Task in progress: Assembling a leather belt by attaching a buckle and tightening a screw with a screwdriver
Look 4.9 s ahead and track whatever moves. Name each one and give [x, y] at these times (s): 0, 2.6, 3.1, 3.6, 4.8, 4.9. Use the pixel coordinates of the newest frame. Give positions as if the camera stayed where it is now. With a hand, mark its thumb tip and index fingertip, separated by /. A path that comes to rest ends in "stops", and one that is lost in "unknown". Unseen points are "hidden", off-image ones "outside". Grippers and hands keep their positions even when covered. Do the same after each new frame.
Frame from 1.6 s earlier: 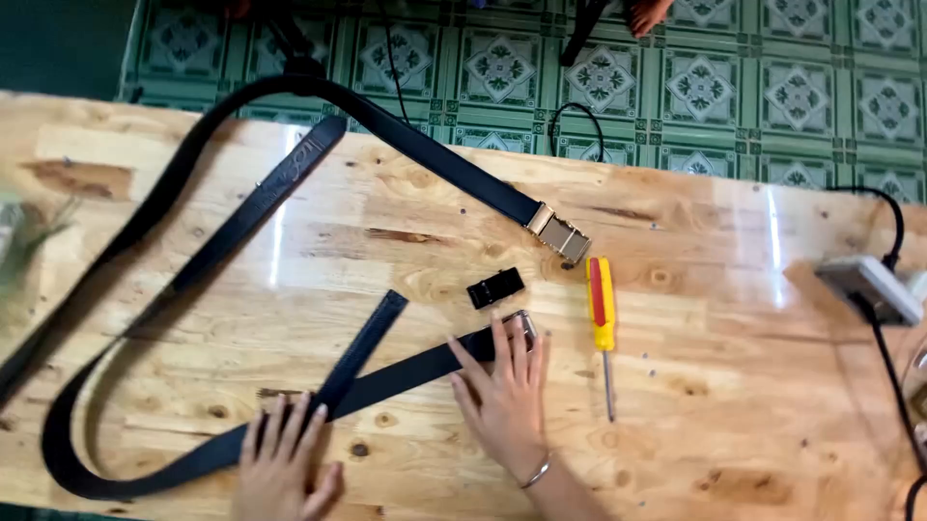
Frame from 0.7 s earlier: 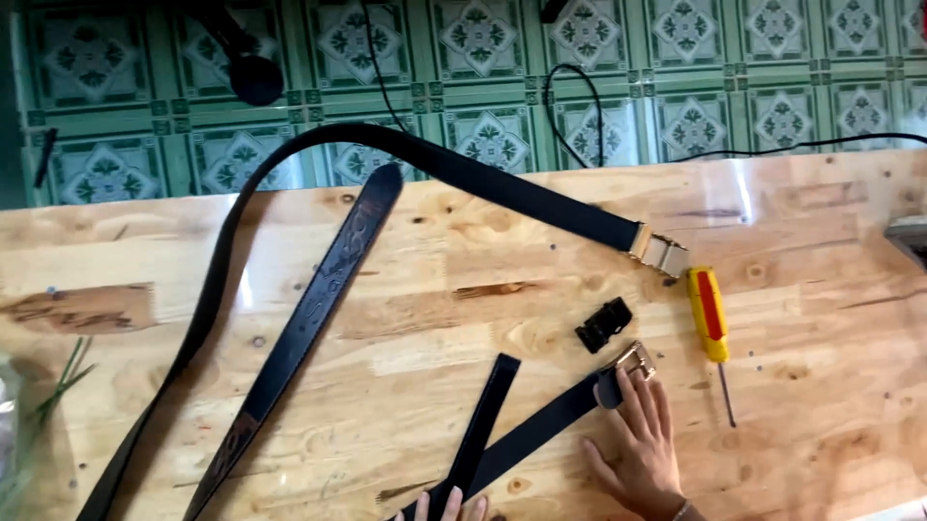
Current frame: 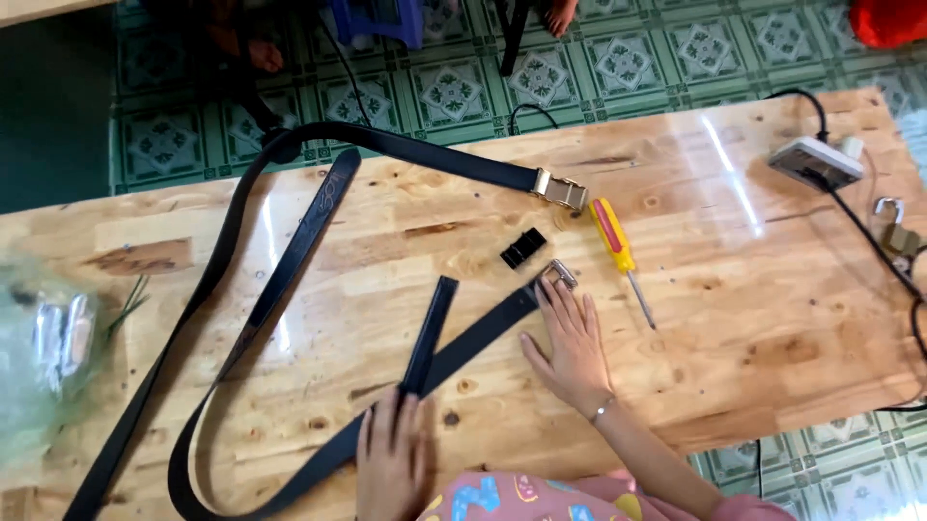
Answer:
plain black leather strap: [430, 336] [747, 487] [720, 461] [364, 201] [422, 180] [422, 180]
left hand: [422, 433]/[414, 398] outside/[540, 510] outside [115, 443]/[112, 381] [532, 335]/[515, 290] [539, 323]/[523, 284]

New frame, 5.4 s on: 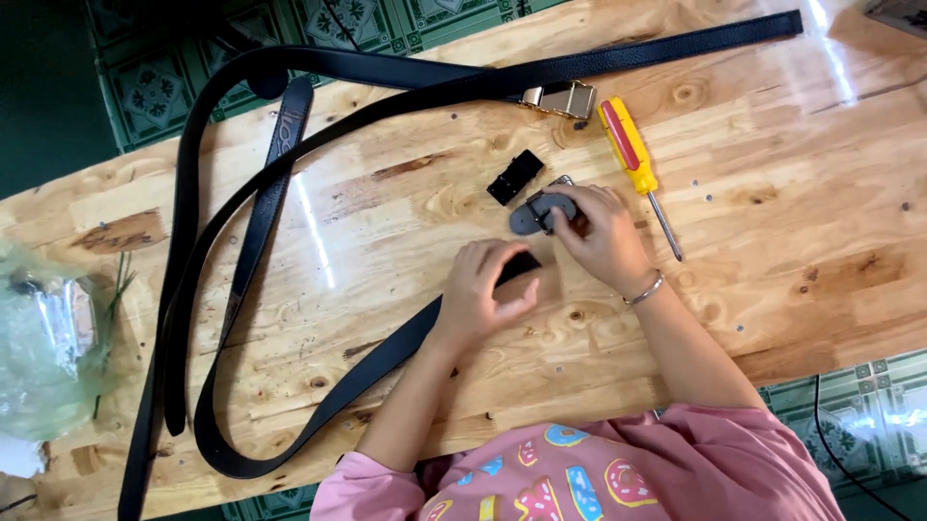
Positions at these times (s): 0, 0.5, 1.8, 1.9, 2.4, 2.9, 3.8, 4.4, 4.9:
metal pin buckle: [555, 194] [549, 198] [554, 205] [554, 205] [554, 205] [561, 209] [553, 221] [543, 207] [545, 199]
small rounded leather tab: [539, 214] [548, 213] [533, 236] [523, 242] [541, 242] [608, 183] [582, 203] [545, 235] [535, 234]
left hand: [539, 281]/[528, 244] [524, 259]/[510, 234] [527, 283]/[506, 246] [532, 284]/[507, 239] [515, 256]/[519, 250] [555, 223]/[543, 214] [557, 232]/[548, 227] [539, 224]/[537, 220] [538, 225]/[541, 219]
right hand: [553, 210]/[545, 189] [566, 205]/[555, 191] [554, 227]/[550, 211] [537, 235]/[533, 222] [555, 234]/[545, 231] [621, 177]/[615, 166] [585, 196]/[597, 184] [570, 226]/[556, 201] [553, 225]/[549, 213]

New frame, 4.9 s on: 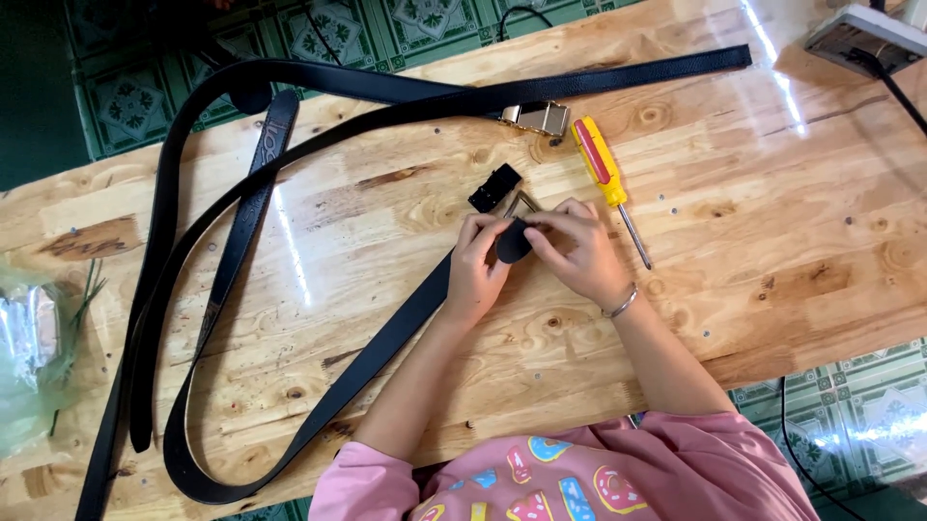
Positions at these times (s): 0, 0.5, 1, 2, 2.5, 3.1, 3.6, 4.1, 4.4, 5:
metal pin buckle: [521, 207] [527, 212] [545, 222] [538, 221] [534, 226] [534, 223] [530, 230] [528, 237] [527, 238] [518, 222]
small rounded leather tab: [513, 242] [513, 231] [528, 213] [522, 211] [519, 225] [530, 206] [526, 211] stops
left hand: [515, 232]/[519, 227] [501, 232]/[509, 216] [474, 229]/[477, 201] [492, 226]/[486, 215] [498, 230]/[499, 222] [483, 247]/[480, 235] [481, 247]/[483, 240] [498, 229]/[520, 204] [496, 225]/[523, 193] [525, 249]/[512, 236]
right hand: [529, 232]/[526, 221] [533, 228]/[523, 233] [544, 216]/[532, 217] [549, 210]/[537, 222] [538, 219]/[526, 230] [552, 202]/[527, 209] [548, 206]/[520, 214] [540, 212]/[516, 219] [548, 210]/[522, 219] [545, 206]/[523, 209]

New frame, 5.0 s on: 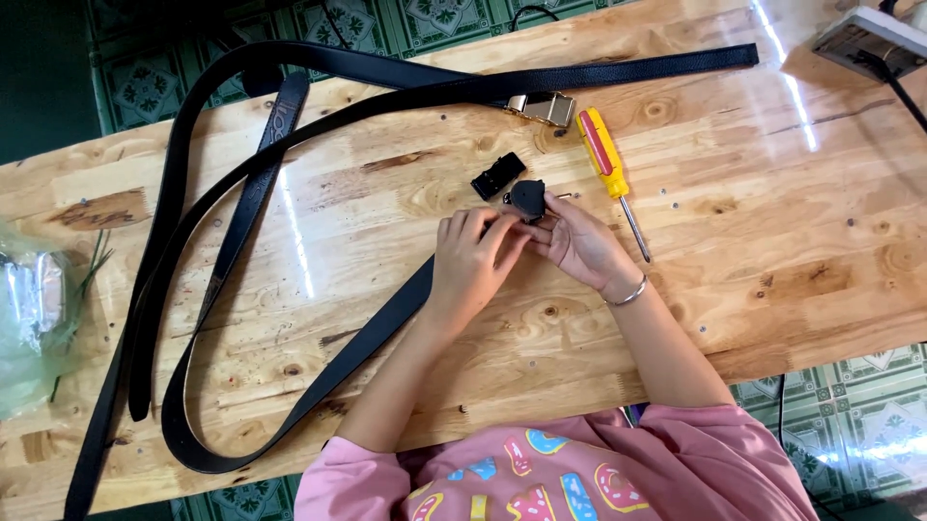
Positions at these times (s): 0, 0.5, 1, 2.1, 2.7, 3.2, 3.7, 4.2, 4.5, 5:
metal pin buckle: [520, 207] [508, 208] [507, 207] [505, 207] [507, 204] [496, 222] [497, 228] [496, 229] [497, 231] [493, 222]
small rounded leather tab: [527, 200] [518, 208] [518, 222] [520, 217] [503, 220] [485, 237] [490, 240] [496, 238] [490, 237] [487, 240]
left hand: [526, 233]/[514, 220] [521, 232]/[506, 229] [505, 237]/[499, 234] [481, 241]/[480, 224] [460, 254]/[458, 244] [468, 252]/[467, 244] [471, 249]/[475, 239] [477, 251]/[479, 244] [476, 250]/[474, 243] [479, 251]/[470, 232]
right hand: [548, 194]/[526, 196] [540, 204]/[518, 205] [522, 242]/[515, 220] [517, 218]/[508, 215] [514, 227]/[511, 211] [499, 242]/[494, 230] [501, 241]/[493, 231] [499, 242]/[493, 239] [497, 245]/[493, 239] [493, 249]/[488, 237]

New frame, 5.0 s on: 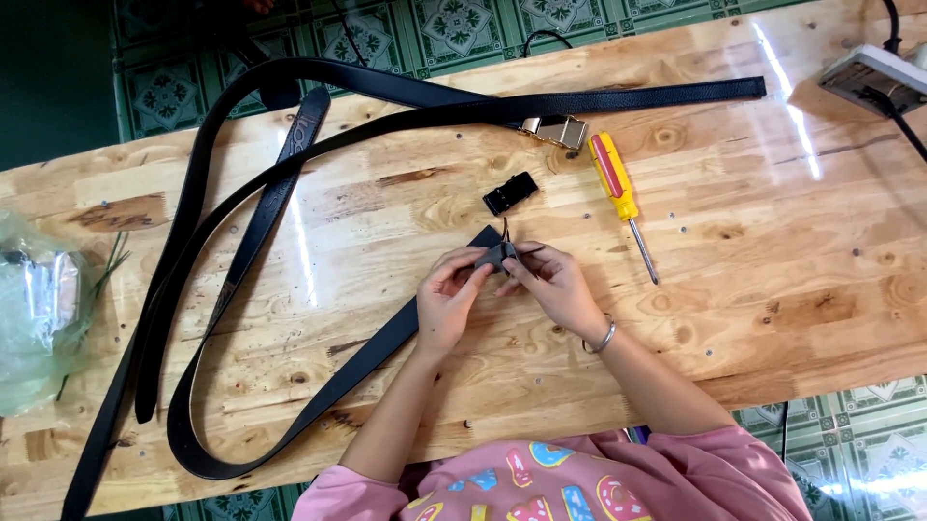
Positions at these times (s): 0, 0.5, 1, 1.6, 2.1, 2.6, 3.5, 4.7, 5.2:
metal pin buckle: [505, 239] [496, 251] [495, 250] [495, 266] [509, 250] [521, 251] [516, 242] [537, 241] [522, 251]
small rounded leather tab: [498, 256] [506, 261] [505, 263] [491, 262] [503, 269] [511, 275] [507, 260] [534, 223] [517, 236]
left hand: [490, 266]/[483, 248] [487, 268]/[483, 255] [488, 272]/[485, 257] [478, 268]/[475, 251] [490, 270]/[495, 251] [505, 278]/[510, 260] [497, 276]/[496, 253] [466, 318]/[470, 286] [474, 303]/[477, 297]
right hand: [504, 265]/[499, 253] [504, 266]/[502, 252] [500, 269]/[504, 253] [544, 261]/[503, 253] [516, 273]/[510, 265] [520, 275]/[517, 270] [525, 255]/[518, 255] [555, 226]/[549, 225] [539, 238]/[530, 239]

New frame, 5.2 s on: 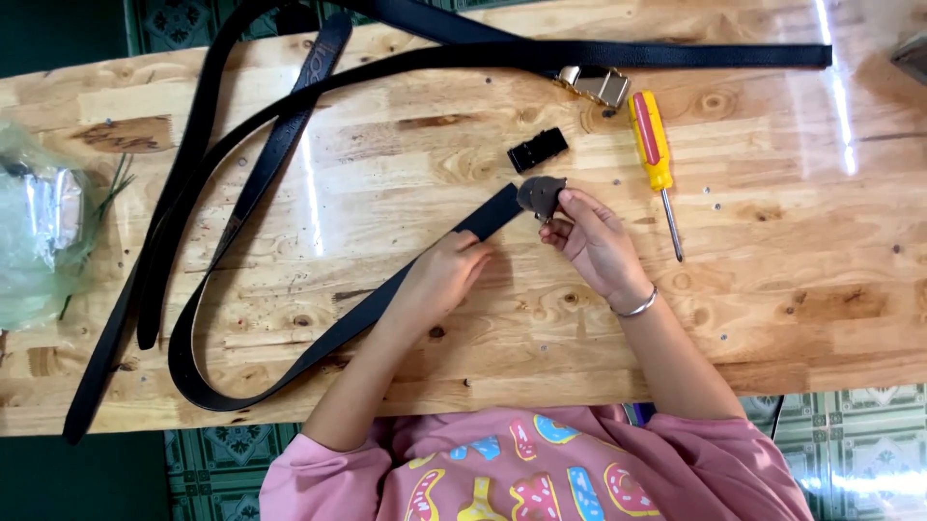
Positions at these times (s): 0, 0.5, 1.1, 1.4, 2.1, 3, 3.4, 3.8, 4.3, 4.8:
metal pin buckle: [543, 211] [538, 222] [537, 221] [534, 212] [525, 209] [515, 207] [516, 219] [517, 232] [520, 228] [540, 231]
small rounded leather tab: [540, 195] [532, 205] [528, 205] [519, 213] [508, 220] [499, 226] [500, 236] [499, 245] [505, 240] [527, 241]
left hand: [487, 261]/[490, 256] [503, 258]/[509, 247] [485, 229]/[484, 219] [488, 229]/[486, 214] [491, 225]/[495, 209] [482, 225]/[488, 209] [489, 238]/[485, 220] [492, 246]/[488, 222] [485, 244]/[489, 217] [510, 253]/[513, 230]
right hand: [563, 199]/[554, 199] [553, 205]/[543, 207] [552, 206]/[544, 206] [545, 213]/[536, 213] [533, 215]/[523, 210] [519, 229]/[511, 223] [520, 237]/[516, 230] [514, 244]/[514, 235] [515, 242]/[516, 232] [528, 276]/[554, 216]

